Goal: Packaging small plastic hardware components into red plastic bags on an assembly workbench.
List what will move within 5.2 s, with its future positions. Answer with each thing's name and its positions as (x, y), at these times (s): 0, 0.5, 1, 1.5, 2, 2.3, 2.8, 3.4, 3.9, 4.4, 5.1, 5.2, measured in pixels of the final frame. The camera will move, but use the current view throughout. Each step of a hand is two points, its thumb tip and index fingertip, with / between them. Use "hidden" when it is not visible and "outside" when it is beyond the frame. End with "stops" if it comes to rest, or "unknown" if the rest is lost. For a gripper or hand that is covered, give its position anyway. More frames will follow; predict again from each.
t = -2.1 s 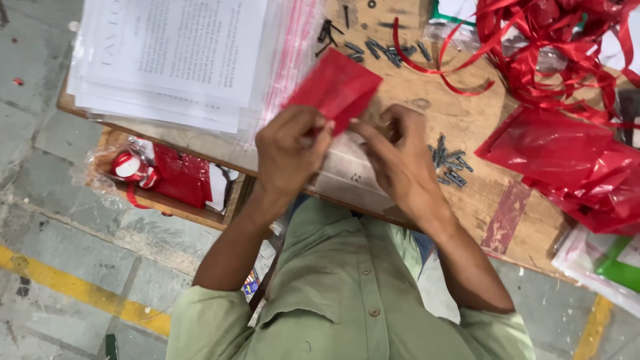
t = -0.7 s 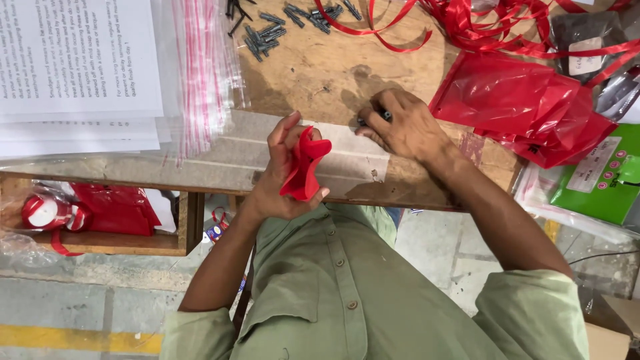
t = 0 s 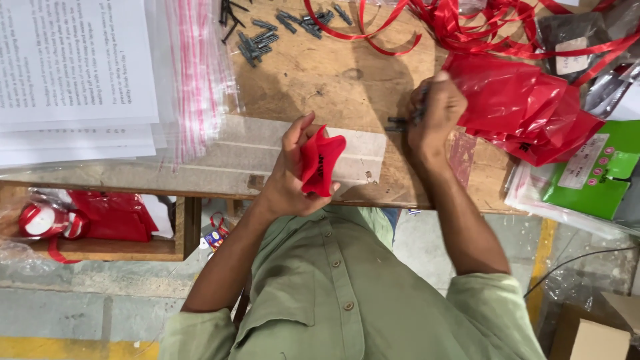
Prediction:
small red plastic bag: (321, 162) (347, 149) (348, 145) (347, 148) (342, 145) (343, 146) (338, 142) (339, 144) (349, 138) (348, 148) stops
handful of grey wall plugs: (420, 108) (440, 119) (387, 121) (354, 134) (374, 125) hidden hidden hidden hidden hidden hidden hidden
few grey wall plugs: (396, 124) (396, 124) (396, 124) (396, 124) (396, 124) (396, 124) (396, 124) (391, 122) (409, 128) (401, 122) hidden hidden
left hand: (338, 186)/(308, 121) (366, 178)/(331, 113) (362, 170)/(329, 108) (362, 170)/(326, 112) (361, 166)/(323, 111) (365, 167)/(322, 109) (360, 164)/(316, 111) (361, 165)/(318, 108) (358, 163)/(323, 108) (368, 168)/(327, 119) (366, 167)/(322, 115) (362, 165)/(322, 116)
right hand: (440, 76)/(423, 96) (464, 85)/(450, 91) (414, 80)/(396, 91) (408, 97)/(393, 101) (410, 107)/(374, 91) (409, 109)/(371, 87) (407, 122)/(414, 91) (390, 134)/(394, 120) (417, 131)/(419, 113) (400, 134)/(404, 118) (360, 147)/(359, 119) (378, 143)/(374, 118)

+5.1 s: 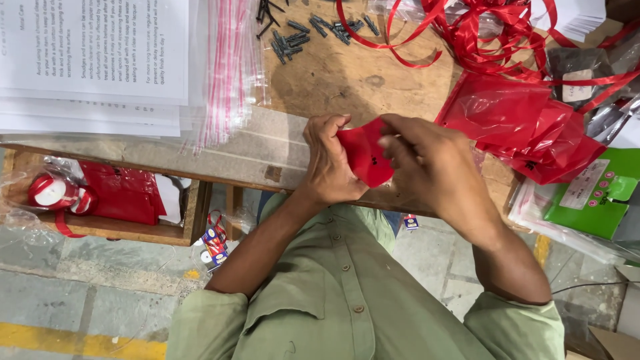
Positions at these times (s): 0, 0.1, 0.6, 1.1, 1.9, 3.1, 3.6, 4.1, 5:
small red plastic bag: (367, 152) (367, 150) (378, 139) (376, 168) (460, 114) (523, 115) hidden hidden hidden
stack of red plastic bags: (522, 125) (522, 125) (522, 125) (522, 125) (522, 125) (551, 132) (531, 125) stops
left hand: (382, 171)/(346, 116) (378, 168)/(346, 117) (378, 177)/(343, 109) (374, 171)/(356, 112) (374, 165)/(363, 115) (379, 166)/(375, 126) outside outside (314, 169)/(312, 149)
right hand: (384, 148)/(385, 120) (401, 144)/(399, 121) (402, 179)/(403, 156) (390, 179)/(422, 133) (452, 135)/(455, 132) (469, 126)/(482, 105) (459, 133)/(463, 119) (372, 142)/(371, 119) (362, 164)/(349, 145)

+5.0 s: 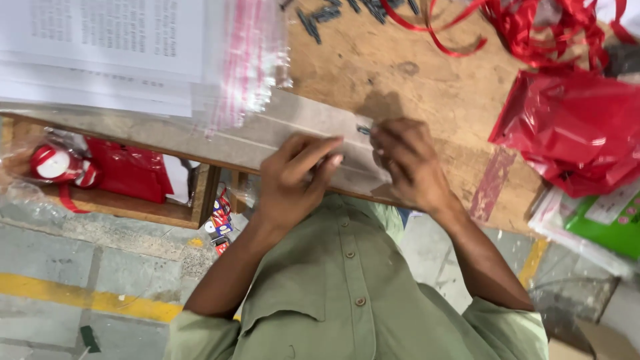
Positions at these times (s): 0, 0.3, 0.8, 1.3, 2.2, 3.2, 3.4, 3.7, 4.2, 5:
row of grey wall plugs: (364, 130) (375, 130) (376, 131) (374, 137) (361, 140) (372, 133) (365, 137) (363, 139) (362, 141) (368, 143)
small bunch of grey wall plugs: (318, 18) (318, 18) (318, 18) (318, 18) (297, 18) (308, 15) (310, 14) (313, 13) (320, 59) (355, 87)
left hand: (338, 158)/(339, 137) (360, 140)/(369, 118) (374, 142)/(369, 123) (373, 160)/(368, 125) (360, 154)/(360, 131) (366, 154)/(363, 109) (366, 153)/(361, 107) (363, 154)/(359, 110) (362, 158)/(360, 117) (365, 156)/(365, 135)
right hand: (385, 153)/(374, 132) (382, 147)/(394, 110) (393, 148)/(399, 120) (395, 144)/(412, 102) (297, 39)/(296, 20) (392, 130)/(383, 86) (382, 139)/(373, 96) (355, 58)/(348, 28) (330, 61)/(317, 44) (360, 36)/(361, 17)

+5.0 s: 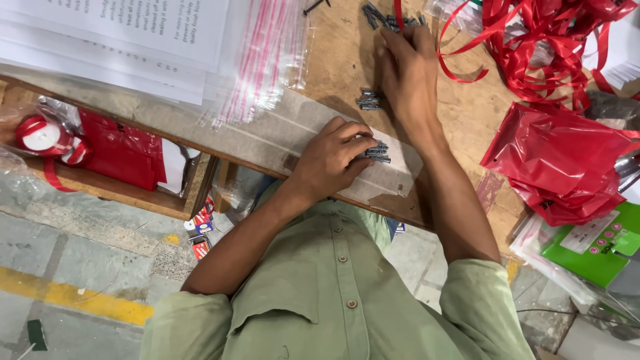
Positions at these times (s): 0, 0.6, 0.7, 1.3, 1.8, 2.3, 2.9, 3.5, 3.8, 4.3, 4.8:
small bunch of grey wall plugs: (370, 99) (370, 99) (370, 99) (370, 92) (371, 96) (381, 108) (374, 132) stops
cluster of grey wall plugs: (390, 20) (390, 20) (390, 20) (390, 20) (390, 20) (390, 20) (390, 20) (394, 26) (390, 29) (377, 91) (379, 90)
left hand: (371, 164)/(374, 144) (370, 164)/(374, 143) (371, 164)/(374, 143) (373, 164)/(377, 142) (373, 166)/(378, 140) (382, 172)/(379, 105) (380, 171)/(375, 108) (377, 169)/(374, 106) (377, 172)/(375, 106) (377, 168)/(375, 106) (378, 166)/(375, 119)
right hand: (381, 50)/(385, 33) (384, 81)/(382, 68) (388, 89)/(386, 72) (381, 97)/(376, 78) (388, 101)/(384, 81) (376, 121)/(377, 97) (424, 55)/(433, 36) (408, 45)/(419, 13) (388, 46)/(402, 17) (387, 98)/(388, 74) (396, 74)/(400, 54)

